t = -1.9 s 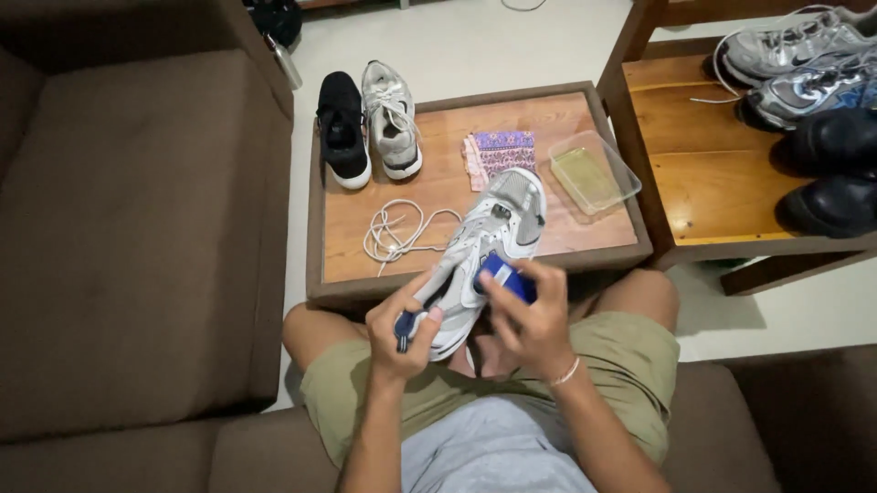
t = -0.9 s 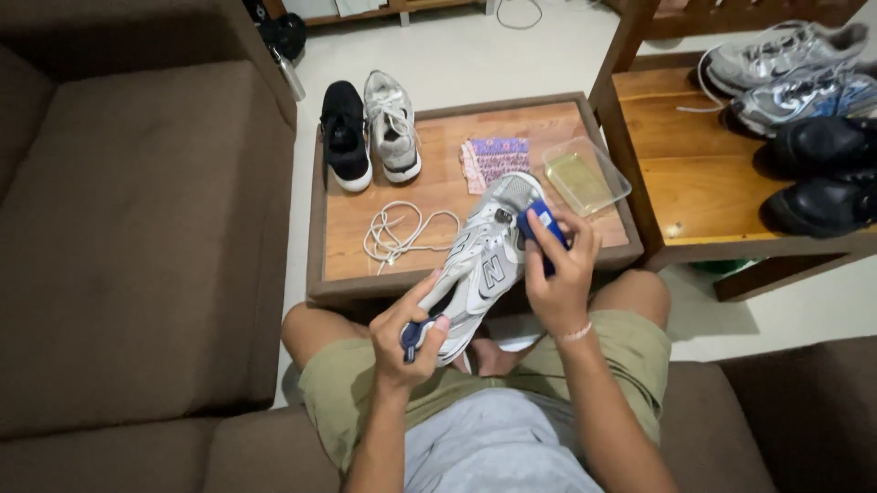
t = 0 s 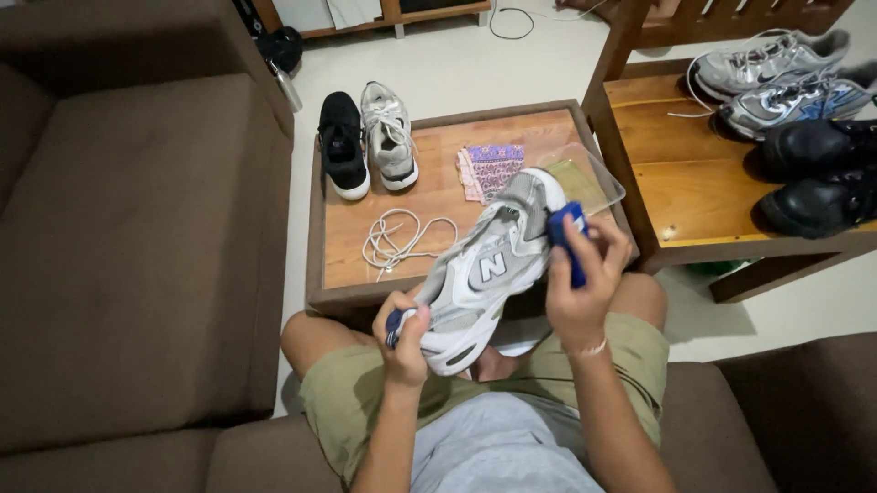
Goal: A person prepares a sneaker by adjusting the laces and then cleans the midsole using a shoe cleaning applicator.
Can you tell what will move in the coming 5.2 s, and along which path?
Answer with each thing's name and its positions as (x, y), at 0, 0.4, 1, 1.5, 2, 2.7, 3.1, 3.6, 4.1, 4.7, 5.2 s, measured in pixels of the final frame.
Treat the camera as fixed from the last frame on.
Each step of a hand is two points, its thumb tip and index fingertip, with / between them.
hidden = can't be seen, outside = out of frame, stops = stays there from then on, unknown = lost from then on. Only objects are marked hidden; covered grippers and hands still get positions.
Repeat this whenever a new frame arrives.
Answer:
white and grey unlaced New Balance sneaker: (484, 266) (492, 264) (502, 286) (460, 278) (482, 264) (485, 287) (487, 296) (488, 292) (479, 296) (459, 281) (460, 284)
blue shoe cleaning brush: (569, 237) (575, 246) (557, 299) (603, 191) (580, 166) (559, 235) (552, 255) (532, 285) (530, 287) (532, 277) (558, 255)
left hand: (425, 311)/(413, 325) (439, 298)/(431, 314) (437, 325)/(425, 345) (387, 326)/(383, 344) (422, 308)/(415, 321) (446, 337)/(428, 356) (450, 365)/(429, 382) (448, 370)/(426, 387) (430, 358)/(409, 377) (396, 338)/(389, 357) (397, 340)/(386, 360)
right hand: (558, 246)/(564, 219) (560, 256)/(567, 229) (544, 315)/(544, 291) (595, 201)/(602, 178) (583, 174)/(581, 157) (550, 247)/(547, 220) (538, 269)/(532, 245) (521, 306)/(513, 284) (518, 304)/(508, 284) (518, 294)/(508, 272) (545, 267)/(547, 244)

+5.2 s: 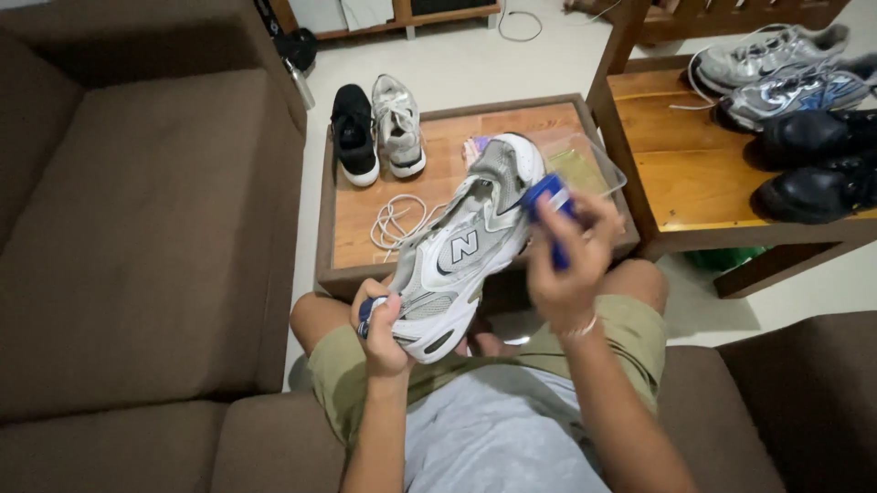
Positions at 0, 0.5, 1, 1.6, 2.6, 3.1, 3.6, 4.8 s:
white and grey unlaced New Balance sneaker: (459, 246) (454, 249) (463, 255) (479, 257) (470, 256) (460, 261) (440, 237) (469, 205)
blue shoe cleaning brush: (551, 211) (532, 233) (532, 209) (543, 182) (499, 289) (511, 269) (590, 183) (522, 207)
left hand: (399, 297)/(387, 317) (393, 302)/(379, 319) (416, 316)/(393, 336) (440, 329)/(422, 342) (432, 310)/(414, 331) (416, 312)/(401, 331) (392, 296)/(390, 301) (430, 246)/(416, 263)
right hand: (539, 224)/(540, 199) (518, 245)/(518, 221) (520, 231)/(507, 212) (531, 200)/(522, 176) (488, 312)/(478, 290) (503, 287)/(497, 264) (583, 189)/(592, 163) (515, 222)/(516, 195)

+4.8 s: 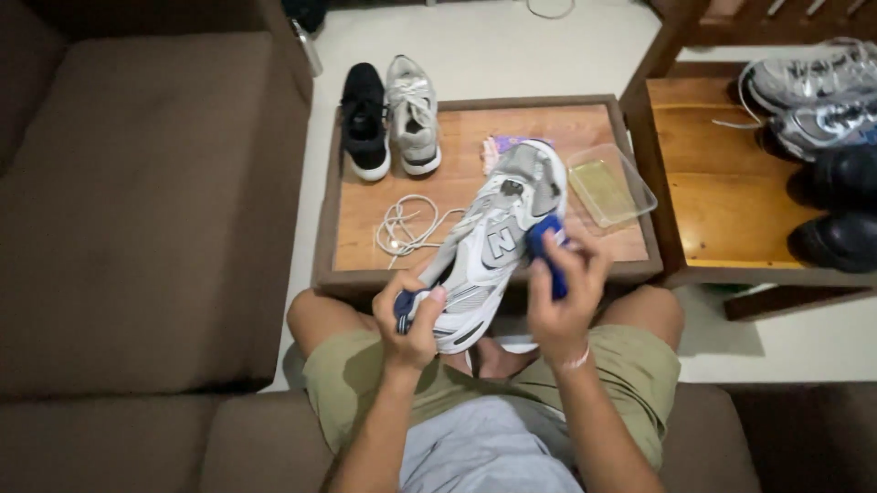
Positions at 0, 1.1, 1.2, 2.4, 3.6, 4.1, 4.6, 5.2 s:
white and grey unlaced New Balance sneaker: (491, 245) (500, 268) (503, 265) (491, 293) (513, 330) (522, 340) (525, 333) (482, 292)
blue shoe cleaning brush: (548, 248) (534, 300) (515, 321) (588, 290) (554, 330) (609, 222) (592, 204) (645, 172)
left hand: (444, 288)/(427, 304) (433, 311)/(422, 324) (426, 309)/(417, 320) (401, 341)/(400, 360) (464, 443)/(438, 433) (474, 461)/(449, 444) (483, 442)/(460, 435) (420, 368)/(414, 380)
right hand: (538, 262)/(543, 236) (523, 313)/(525, 289) (499, 343)/(495, 323) (571, 303)/(584, 281) (544, 349)/(529, 332) (577, 233)/(582, 215) (575, 219)/(563, 196) (641, 182)/(647, 154)

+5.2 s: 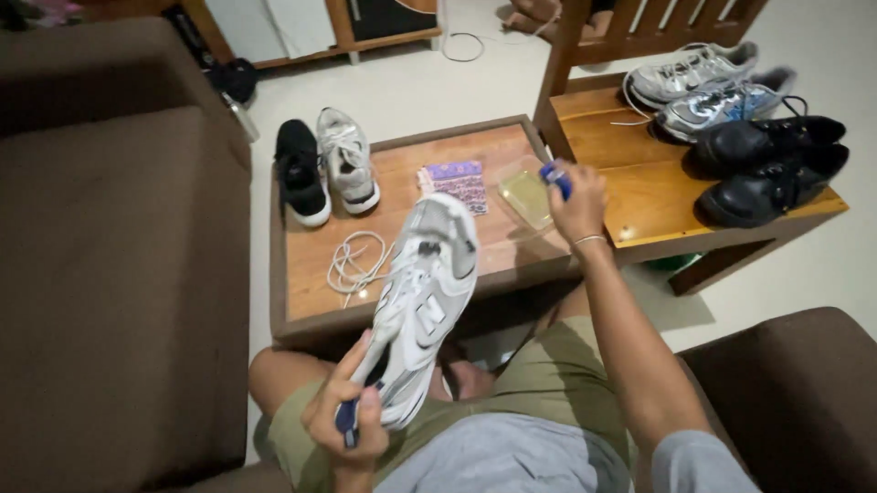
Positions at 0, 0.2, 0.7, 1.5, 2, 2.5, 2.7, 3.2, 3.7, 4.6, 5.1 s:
white and grey unlaced New Balance sneaker: (418, 304) (409, 304) (420, 291) (411, 311) (425, 317) (433, 313) (426, 302) (415, 279) (409, 265) (427, 249) (433, 239)
blue shoe cleaning brush: (555, 178) (541, 178) (525, 175) (477, 306) (491, 286) (518, 255) (477, 308) (514, 217) (535, 179) (484, 199) (469, 243)
left hand: (368, 387)/(367, 403) (349, 362)/(355, 382) (372, 355)/(371, 356) (330, 352)/(351, 378) (347, 354)/(362, 387) (355, 352)/(368, 384) (348, 349)/(362, 376) (346, 325)/(363, 322) (339, 311)/(352, 327) (370, 285)/(375, 314) (378, 278)/(393, 288)
right hand: (554, 187)/(553, 162) (539, 187)/(539, 172) (524, 182)/(524, 166) (469, 324)/(461, 301) (487, 306)/(481, 289) (513, 268)/(514, 241) (468, 327)/(461, 309) (511, 228)/(508, 203) (535, 190)/(532, 173) (483, 214)/(477, 190) (467, 266)/(460, 244)

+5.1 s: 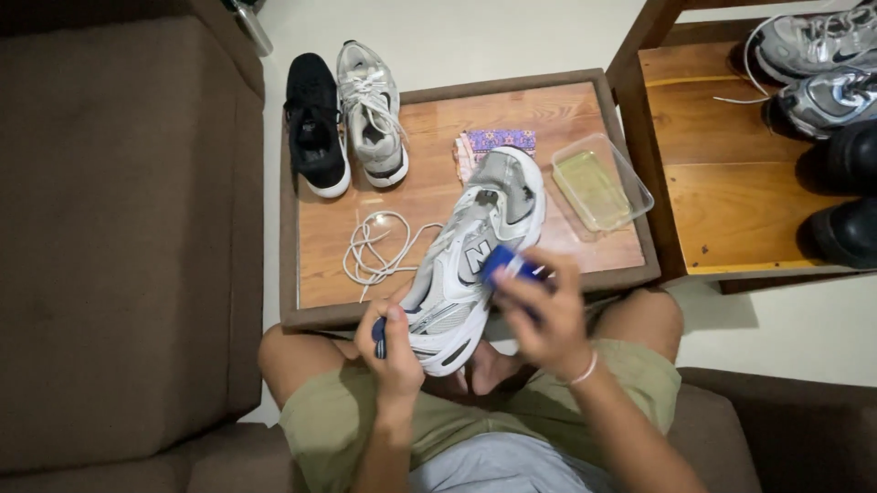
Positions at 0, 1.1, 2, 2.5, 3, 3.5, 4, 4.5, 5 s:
white and grey unlaced New Balance sneaker: (466, 260) (481, 285) (463, 275) (462, 285) (457, 273) (466, 255) (476, 267) (466, 270) (477, 268)
blue shoe cleaning brush: (511, 273) (588, 210) (501, 298) (560, 235) (602, 169) (509, 247) (548, 214) (605, 165) (550, 212)
left hand: (394, 307)/(411, 315) (394, 332)/(405, 342) (426, 367)/(417, 375) (422, 388)/(411, 385) (396, 350)/(398, 358) (419, 327)/(413, 343) (431, 342)/(421, 351) (407, 342)/(409, 348) (417, 333)/(417, 344)
right hand: (505, 298)/(500, 276) (586, 223)/(583, 192) (494, 319)/(476, 297) (555, 246)/(541, 224) (602, 180)/(602, 158) (505, 269)/(491, 242) (536, 228)/(532, 200) (604, 177)/(606, 154) (543, 225)/(543, 196)

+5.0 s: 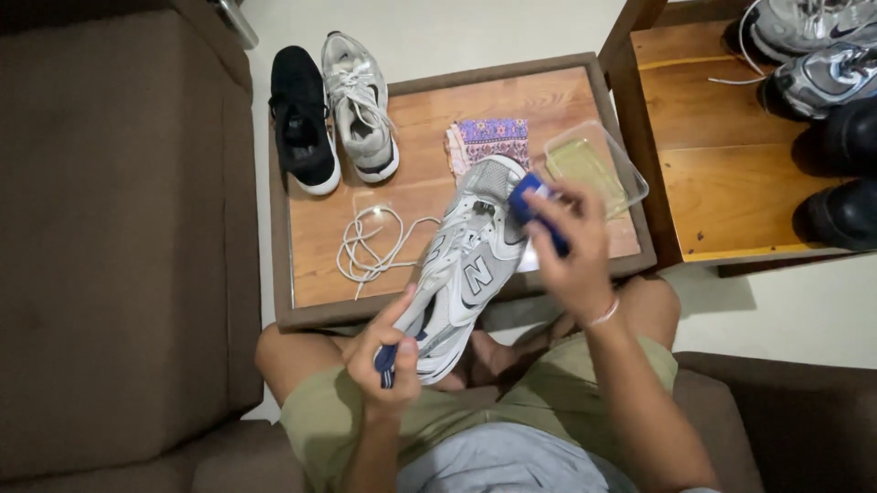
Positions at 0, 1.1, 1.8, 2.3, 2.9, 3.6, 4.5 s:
white and grey unlaced New Balance sneaker: (465, 268) (462, 296) (448, 278) (457, 265) (467, 263) (459, 262) (461, 275)
blue shoe cleaning brush: (539, 208) (468, 235) (598, 159) (515, 272) (490, 311) (500, 296) (554, 204)
left hand: (406, 337)/(408, 347) (446, 380)/(432, 381) (366, 342)/(386, 329) (380, 325)/(391, 338) (397, 333)/(407, 347) (386, 328)/(403, 319) (388, 338)/(396, 354)
right hand: (532, 221)/(530, 192) (469, 262)/(440, 245) (597, 172)/(597, 150) (509, 293)/(495, 269) (478, 333)/(472, 313) (488, 314)/(485, 291) (550, 218)/(546, 191)

